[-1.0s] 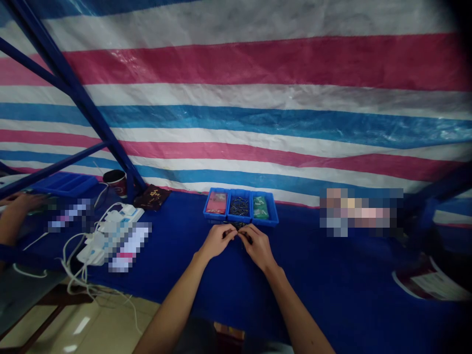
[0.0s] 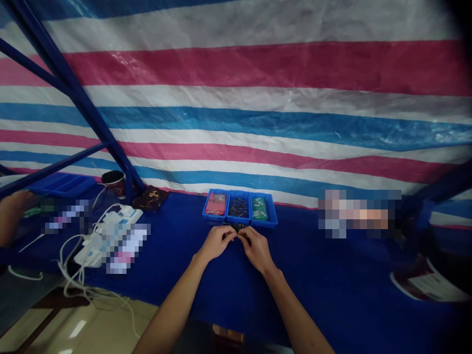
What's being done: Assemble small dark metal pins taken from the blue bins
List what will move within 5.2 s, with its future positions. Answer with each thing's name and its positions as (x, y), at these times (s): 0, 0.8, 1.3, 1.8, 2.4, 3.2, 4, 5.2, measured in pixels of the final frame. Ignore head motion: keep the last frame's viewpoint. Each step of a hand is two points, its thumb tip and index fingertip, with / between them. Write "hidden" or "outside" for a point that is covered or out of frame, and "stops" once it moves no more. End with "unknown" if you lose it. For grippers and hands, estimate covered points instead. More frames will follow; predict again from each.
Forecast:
small dark metal pin: hidden hidden hidden hidden hidden (249, 230) (239, 240) (239, 236)
left hand: (237, 233)/(236, 240) (236, 233)/(236, 239) (235, 233)/(236, 239) (237, 232)/(236, 239) (239, 239)/(240, 237) (240, 242)/(239, 237) (240, 243)/(239, 239) (239, 238)/(239, 244)
right hand: (240, 235)/(237, 237) (240, 235)/(238, 234) (241, 235)/(235, 235) (242, 231)/(242, 243) (246, 208)/(244, 201) (252, 231)/(247, 230) (239, 240)/(239, 243) (243, 238)/(237, 239)

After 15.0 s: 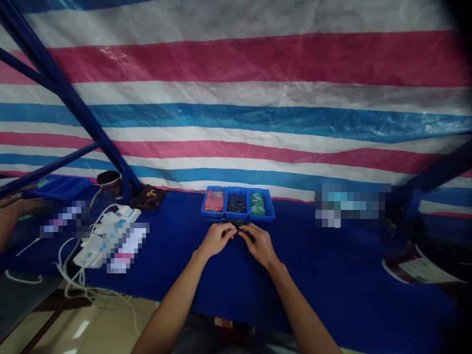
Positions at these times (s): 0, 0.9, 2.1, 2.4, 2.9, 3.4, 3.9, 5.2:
small dark metal pin: (237, 231) (238, 231) (238, 231) (237, 231) (237, 231) (238, 230) (247, 221) hidden
right hand: (241, 232)/(237, 229) (241, 232)/(236, 234) (241, 231)/(242, 240) (241, 231)/(238, 230) (242, 231)/(238, 235) (242, 230)/(244, 241) (249, 223)/(246, 222) (252, 231)/(249, 233)

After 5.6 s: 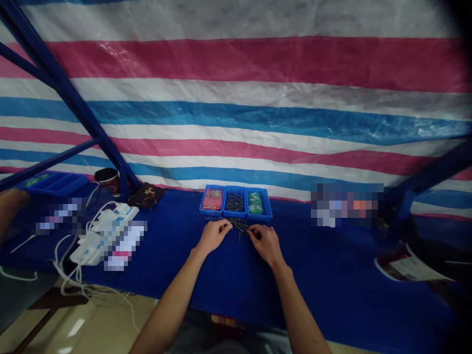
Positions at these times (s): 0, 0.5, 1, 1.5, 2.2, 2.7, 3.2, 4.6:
small dark metal pin: hidden hidden hidden hidden hidden hidden (234, 240) (235, 230)
right hand: (249, 229)/(249, 231) (241, 235)/(239, 229) (240, 237)/(237, 231) (239, 237)/(237, 233) (238, 238)/(238, 236) (238, 237)/(237, 235) (238, 237)/(240, 239) (237, 229)/(234, 233)

